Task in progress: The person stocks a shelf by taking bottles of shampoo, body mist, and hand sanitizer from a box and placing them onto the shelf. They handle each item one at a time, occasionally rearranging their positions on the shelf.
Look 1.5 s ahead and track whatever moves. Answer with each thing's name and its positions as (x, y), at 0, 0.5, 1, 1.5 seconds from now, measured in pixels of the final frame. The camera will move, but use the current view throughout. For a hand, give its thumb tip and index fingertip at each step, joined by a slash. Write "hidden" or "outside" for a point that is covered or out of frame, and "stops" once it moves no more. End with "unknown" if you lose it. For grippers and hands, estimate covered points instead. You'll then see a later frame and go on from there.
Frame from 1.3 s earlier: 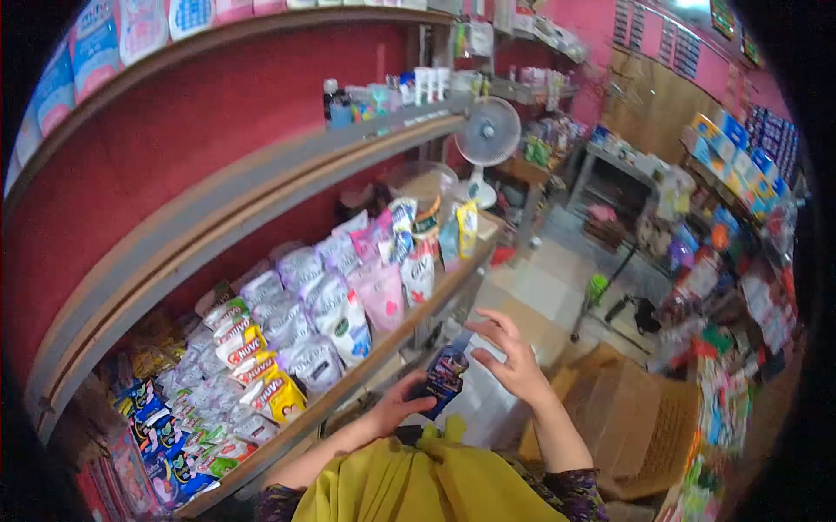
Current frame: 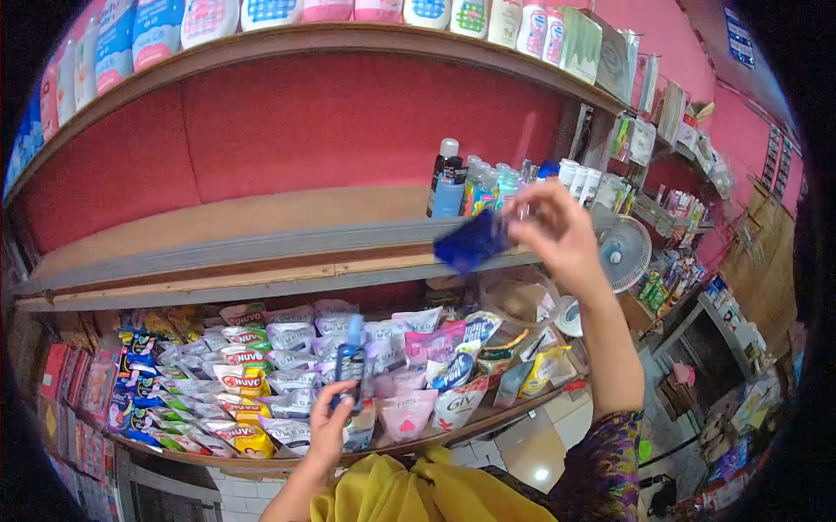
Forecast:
dark blue bottle with clear cap: (475, 240) (461, 198) (462, 199) (441, 199)
navy spray bottle with light blue cap: (350, 367) (327, 387) (333, 380) (342, 360)
left hand: (350, 401)/(352, 387) (326, 417)/(309, 390) (332, 408)/(314, 381) (339, 393)/(323, 360)
right hand: (513, 230)/(519, 204) (467, 195)/(464, 179) (464, 201)/(456, 182) (441, 183)/(440, 174)

